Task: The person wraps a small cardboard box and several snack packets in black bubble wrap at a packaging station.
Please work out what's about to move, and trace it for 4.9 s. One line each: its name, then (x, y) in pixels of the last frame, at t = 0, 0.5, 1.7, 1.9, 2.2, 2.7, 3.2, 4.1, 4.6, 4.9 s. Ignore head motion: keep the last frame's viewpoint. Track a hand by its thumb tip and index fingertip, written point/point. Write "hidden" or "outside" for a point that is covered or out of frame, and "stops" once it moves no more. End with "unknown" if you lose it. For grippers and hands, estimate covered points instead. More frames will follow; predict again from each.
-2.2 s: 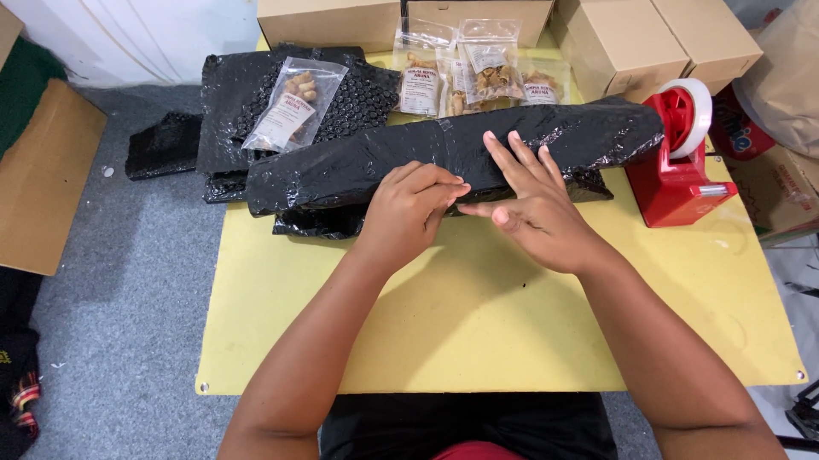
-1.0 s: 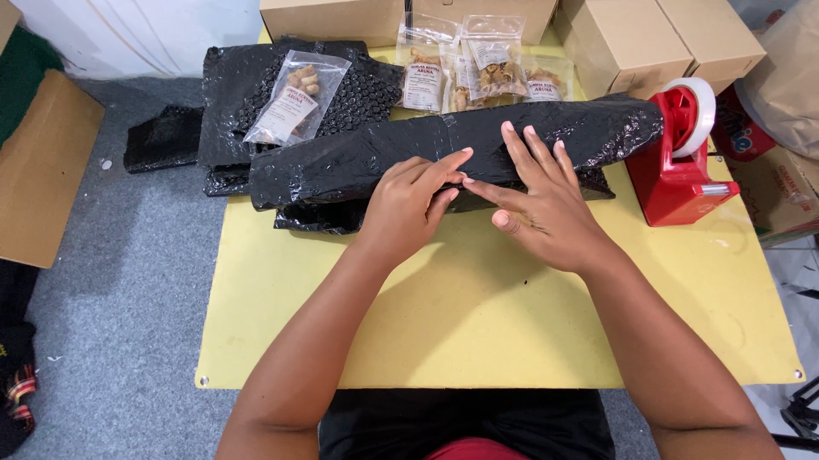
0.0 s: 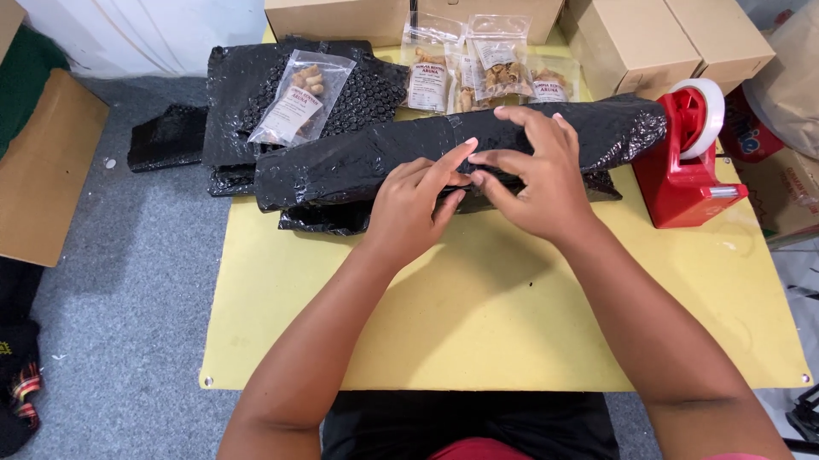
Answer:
left hand: (457, 190)/(470, 146) (459, 188)/(469, 145) (460, 189)/(469, 172) (459, 188)/(470, 172) (462, 188)/(470, 175) (460, 187)/(469, 176) (465, 196)/(470, 174) (464, 193)/(466, 177) (466, 191)/(467, 188) (469, 195)/(467, 195)
right hand: (480, 172)/(478, 164) (479, 182)/(483, 182) (498, 204)/(487, 199) (495, 218)/(486, 217) (492, 217)/(487, 217) (495, 206)/(484, 200) (478, 190)/(484, 185) (487, 176)/(490, 174) (484, 184)/(489, 185) (485, 185)/(489, 187)

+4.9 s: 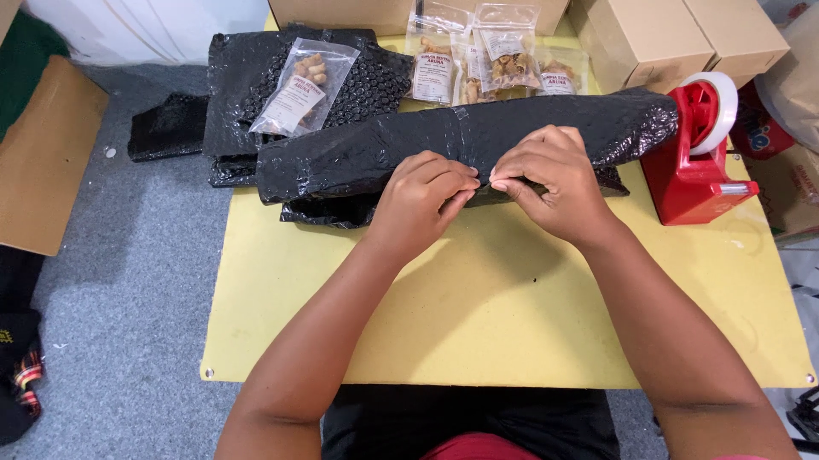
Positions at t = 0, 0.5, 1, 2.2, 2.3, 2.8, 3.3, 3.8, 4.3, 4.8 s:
box wrapped in black bubble wrap: (465, 144) (464, 144) (464, 143) (466, 146) (468, 148) (479, 154) (489, 139) (469, 131) (449, 118) (500, 93)
left hand: (475, 188)/(473, 188) (475, 187)/(470, 194) (472, 189)/(467, 195) (481, 196)/(483, 158) (471, 202)/(469, 148) (454, 186)/(446, 148) (457, 205)/(443, 206) (456, 195)/(449, 190) (415, 152)/(420, 147) (437, 107)/(438, 90)
right hand: (491, 178)/(495, 181) (490, 162)/(492, 171) (489, 165)/(489, 166) (510, 189)/(511, 157) (515, 186)/(531, 137) (526, 184)/(537, 147) (554, 168)/(572, 136) (541, 190)/(560, 152) (563, 174)/(551, 159) (559, 177)/(554, 126)

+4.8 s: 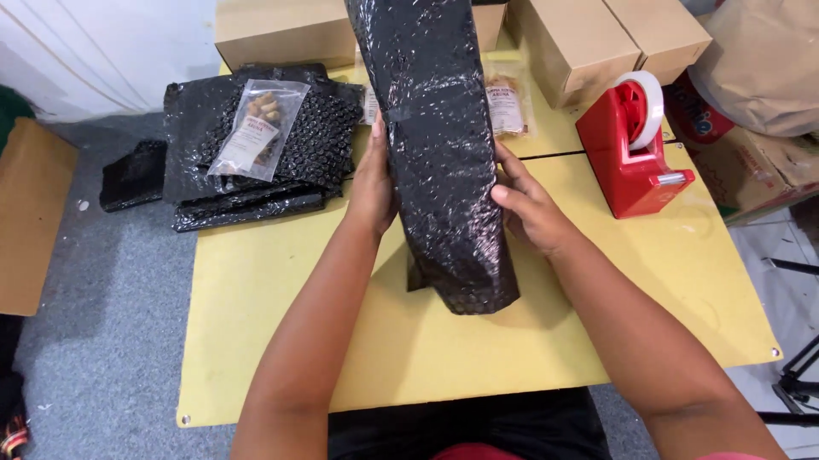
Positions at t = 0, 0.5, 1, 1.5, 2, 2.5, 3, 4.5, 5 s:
box wrapped in black bubble wrap: (433, 118) (418, 128) (429, 120) (434, 127) (434, 132) (426, 119) (426, 119) (443, 109) (440, 109)
left hand: (374, 137)/(379, 120) (404, 159)/(355, 128) (379, 144)/(355, 105) (389, 146)/(379, 118) (395, 197)/(397, 192) (420, 198)/(419, 187) (428, 200)/(419, 193) (404, 162)/(389, 126) (412, 202)/(391, 168)
right hand: (496, 189)/(489, 141) (496, 158)/(459, 124) (474, 203)/(493, 133) (485, 183)/(484, 139) (490, 187)/(498, 166) (467, 214)/(456, 183) (515, 194)/(494, 168) (481, 178)/(494, 129) (459, 251)/(483, 192)

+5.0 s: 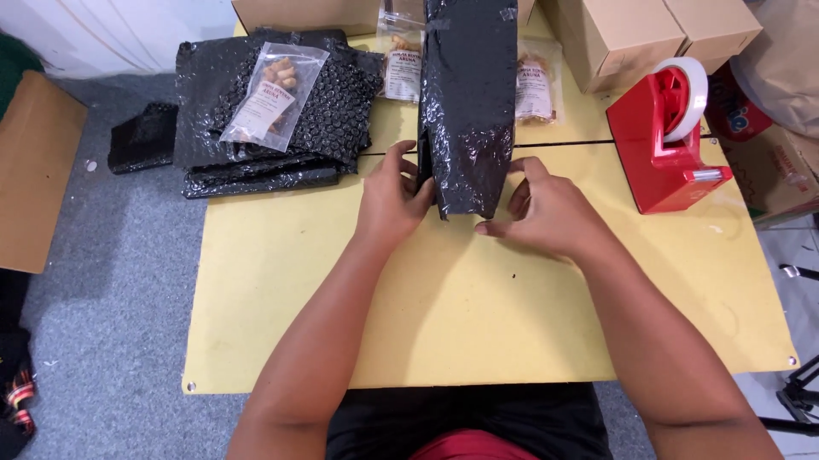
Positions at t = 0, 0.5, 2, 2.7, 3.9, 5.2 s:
left hand: (432, 183)/(412, 145) (424, 182)/(399, 145) (432, 149)/(406, 143) (434, 157)/(415, 156) (419, 215)/(402, 167) (422, 163)/(418, 167)
right hand: (479, 237)/(508, 177) (534, 208)/(538, 156) (455, 140)/(453, 131) (483, 145)/(487, 122) (511, 214)/(514, 132) (528, 178)/(521, 164)

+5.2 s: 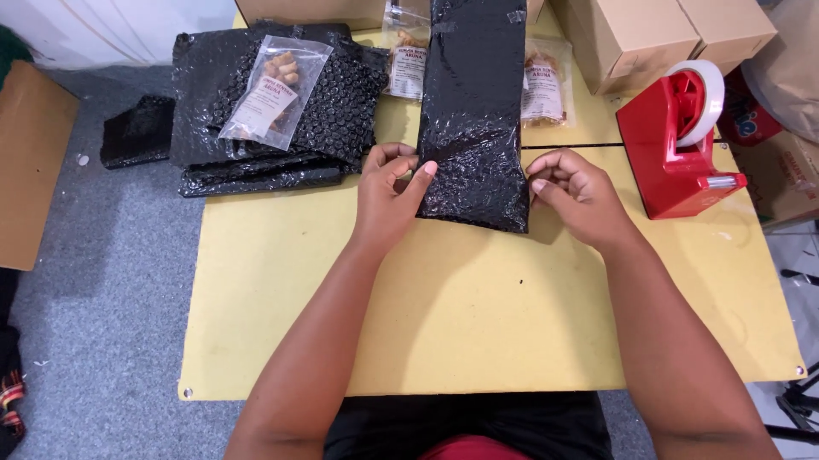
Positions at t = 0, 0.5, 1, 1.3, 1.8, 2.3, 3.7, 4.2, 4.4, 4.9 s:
left hand: (430, 166)/(426, 170) (432, 170)/(422, 174) (405, 166)/(417, 155) (423, 169)/(434, 166) (396, 149)/(425, 148) (449, 170)/(408, 131) (438, 170)/(412, 161) (442, 177)/(416, 162) (435, 178)/(409, 154) (452, 207)/(447, 182)
right hand: (539, 183)/(531, 168) (517, 193)/(518, 180) (515, 188)/(514, 177) (501, 185)/(497, 172) (511, 172)/(512, 165) (506, 185)/(544, 146) (525, 188)/(525, 174) (520, 193)/(517, 187) (535, 181)/(540, 164) (474, 220)/(477, 191)

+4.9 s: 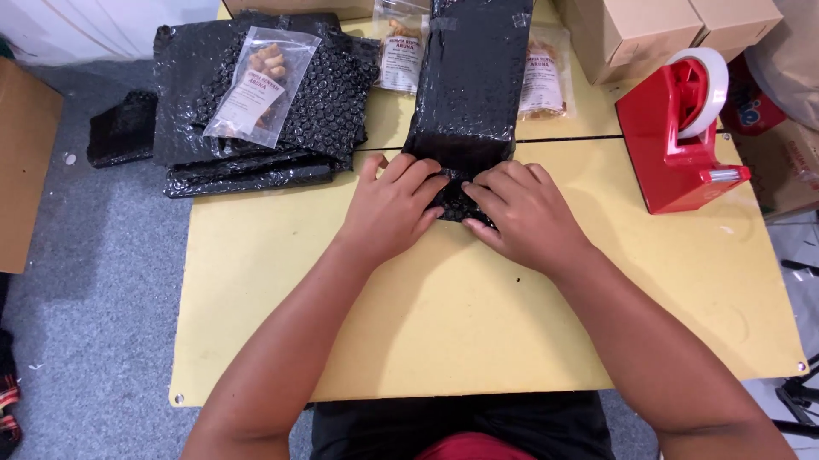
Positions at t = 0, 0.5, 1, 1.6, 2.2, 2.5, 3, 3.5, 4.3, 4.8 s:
left hand: (446, 206)/(440, 180) (437, 218)/(434, 180) (410, 176)/(422, 166) (413, 179)/(419, 172) (420, 181)/(416, 172) (425, 180)/(414, 179) (423, 185)/(414, 178) (397, 208)/(392, 178) (413, 215)/(415, 193) (414, 214)/(412, 191)
right hand: (468, 219)/(471, 189) (477, 195)/(477, 187) (481, 219)/(491, 175) (514, 171)/(515, 171) (507, 180)/(516, 181) (509, 182)/(512, 182) (501, 194)/(509, 172) (488, 205)/(494, 192) (505, 240)/(499, 199) (504, 207)/(507, 197)

